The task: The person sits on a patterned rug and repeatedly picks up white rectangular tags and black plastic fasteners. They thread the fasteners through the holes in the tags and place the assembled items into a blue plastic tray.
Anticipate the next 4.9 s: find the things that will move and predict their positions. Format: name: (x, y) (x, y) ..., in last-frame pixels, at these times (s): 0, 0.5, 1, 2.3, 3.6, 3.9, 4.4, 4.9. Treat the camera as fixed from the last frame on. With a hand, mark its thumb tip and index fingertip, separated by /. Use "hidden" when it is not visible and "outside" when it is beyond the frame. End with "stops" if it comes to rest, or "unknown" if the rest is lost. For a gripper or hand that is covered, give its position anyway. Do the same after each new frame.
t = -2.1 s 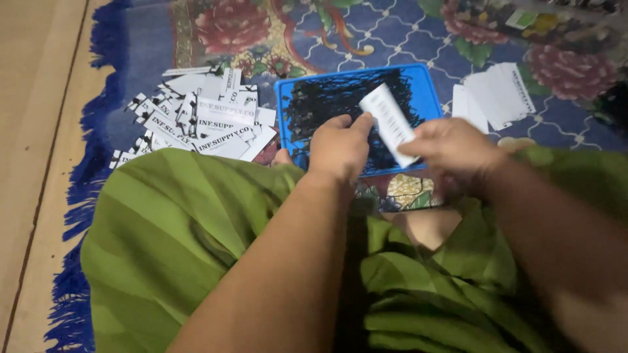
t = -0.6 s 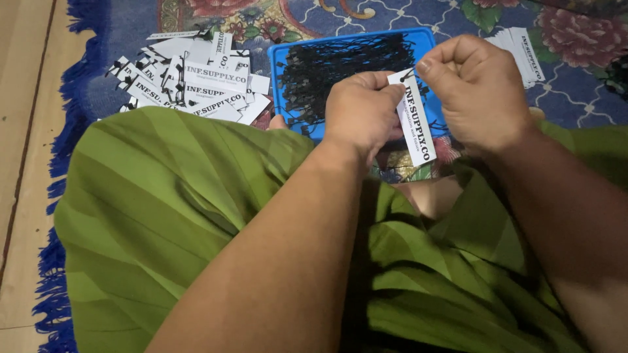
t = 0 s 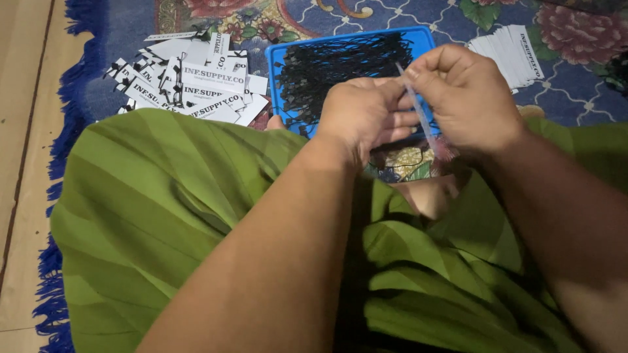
white INF.SUPPLY.CO tag: (418, 110) (408, 137) (374, 122) (384, 109) (385, 110) (384, 108) (382, 119) (384, 111)
black string fastener: (403, 75) (392, 83) (380, 92) (394, 70) stops
left hand: (404, 79)/(412, 90) (398, 88)/(391, 73) (367, 104)/(377, 94) (381, 74)/(395, 81) (376, 73)/(394, 80) (377, 69)/(388, 84) (380, 66)/(399, 87) (376, 63)/(390, 74)
right hand: (415, 77)/(412, 78) (411, 83)/(404, 88) (434, 70)/(438, 73) (410, 80)/(406, 83) (414, 77)/(407, 78) (409, 74)/(405, 79) (400, 84)/(394, 84) (414, 81)/(409, 83)

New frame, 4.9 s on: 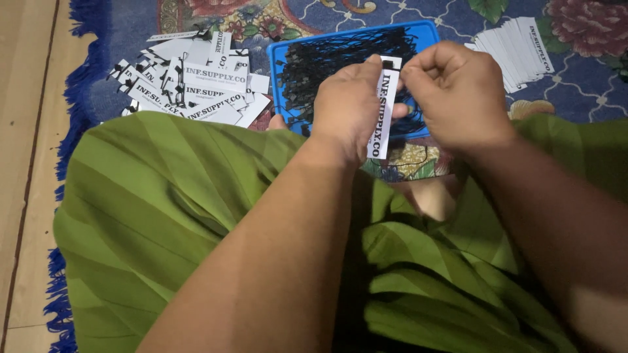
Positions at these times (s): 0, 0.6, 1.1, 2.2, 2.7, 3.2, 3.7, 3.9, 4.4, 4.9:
white INF.SUPPLY.CO tag: (384, 108) (395, 124) (396, 110) (384, 110) (382, 118) (392, 92) (378, 133) (384, 126) (407, 94) (414, 94)
black string fastener: (389, 65) (391, 67) (393, 70) (388, 70) (393, 80) (393, 82) (392, 85) (392, 86) (415, 70) (435, 56)
left hand: (374, 58)/(389, 70) (383, 54)/(405, 92) (386, 86)/(399, 82) (373, 69)/(391, 72) (385, 70)/(391, 82) (391, 91)/(390, 99) (375, 78)/(385, 75) (381, 75)/(384, 77) (396, 86)/(401, 85) (376, 123)/(386, 117)
right hand: (413, 76)/(408, 79) (404, 83)/(398, 80) (414, 73)/(410, 74) (403, 79)/(399, 67) (407, 86)/(408, 79) (406, 84)/(405, 76) (398, 92)/(397, 88) (404, 85)/(407, 85) (415, 78)/(415, 79) (449, 56)/(449, 55)

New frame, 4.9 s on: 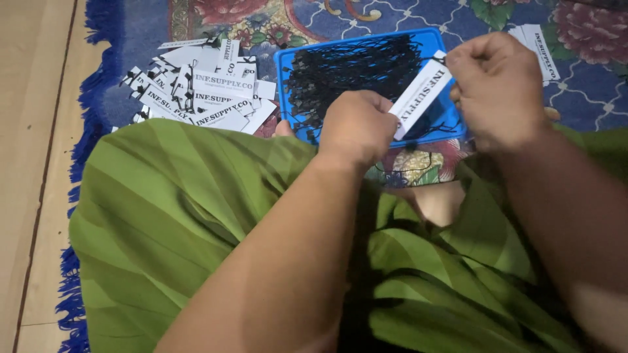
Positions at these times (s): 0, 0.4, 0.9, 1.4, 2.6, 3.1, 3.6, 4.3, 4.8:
white INF.SUPPLY.CO tag: (419, 97) (344, 64) (188, 100) stops
black string fastener: (441, 60) (347, 23) hidden hidden hidden hidden hidden hidden hidden
black string fastener: hidden hidden hidden hidden (375, 92) (392, 62) (520, 30) hidden hidden
left hand: (381, 126)/(392, 120) (336, 95)/(336, 106) (298, 83)/(304, 82) (373, 116)/(361, 126) (362, 94)/(365, 104) (381, 84)/(382, 92) (366, 97)/(363, 104) (370, 101)/(365, 108) (375, 101)/(369, 112)
right hand: (455, 60)/(454, 58) (434, 93)/(433, 83) (406, 115)/(403, 104) (386, 133)/(386, 131) (385, 82)/(385, 82) (403, 52)/(400, 54) (540, 2)/(527, 3) (491, 105)/(505, 96) (481, 104)/(506, 109)

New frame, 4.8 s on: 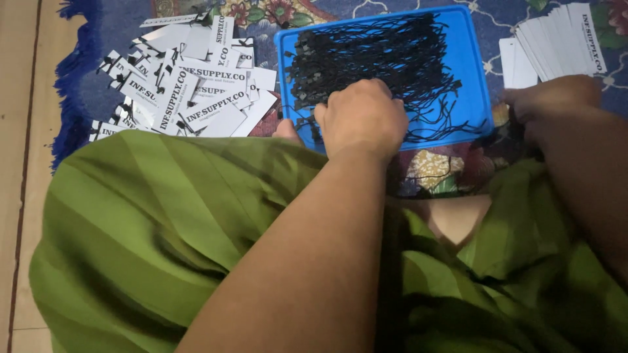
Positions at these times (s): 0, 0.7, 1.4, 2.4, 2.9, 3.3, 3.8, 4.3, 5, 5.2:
white INF.SUPPLY.CO tag: hidden (541, 69) (369, 113) (430, 194) (407, 165) (405, 167) (405, 161) (414, 167) (405, 168) (399, 160)
black string fastener: hidden hidden hidden (502, 128) (467, 117) (447, 119) (418, 121) (451, 122) (428, 122) (421, 121)
left hand: (394, 104)/(386, 115) (393, 107)/(385, 117) (345, 99)/(335, 84) (461, 164)/(457, 157) (418, 117)/(417, 114) (411, 117)/(413, 119) (399, 120)/(399, 122) (406, 129)/(414, 124) (396, 125)/(393, 128) (406, 114)/(407, 110)
right hand: (512, 98)/(542, 105) (549, 116)/(566, 114) (419, 132)/(408, 119) (592, 52)/(595, 25) (498, 95)/(486, 88) (428, 121)/(412, 117) (430, 129)/(426, 123) (437, 134)/(432, 134) (424, 147)/(408, 107) (426, 133)/(420, 118)

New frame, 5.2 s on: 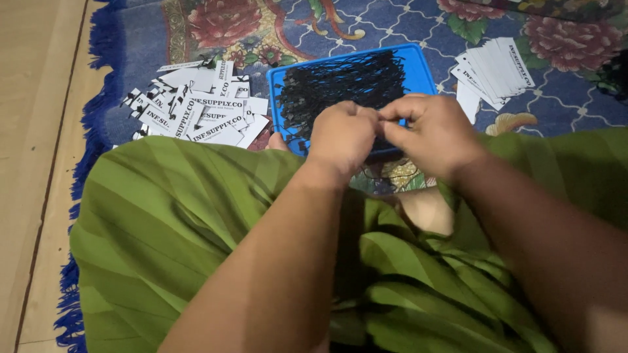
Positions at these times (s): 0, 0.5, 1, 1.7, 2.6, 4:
white INF.SUPPLY.CO tag: (369, 156) (357, 142) (359, 131) (366, 154) (372, 141) (393, 137)
black string fastener: (381, 122) (367, 122) (369, 112) (379, 119) (376, 103) (377, 102)
left hand: (369, 116)/(372, 117) (360, 131)/(361, 129) (357, 114)/(357, 108) (371, 115)/(377, 127) (363, 105)/(369, 97) (376, 109)/(390, 95)
right hand: (386, 130)/(381, 120) (406, 102)/(409, 110) (380, 131)/(375, 123) (381, 126)/(382, 126) (392, 103)/(386, 108) (391, 104)/(387, 106)

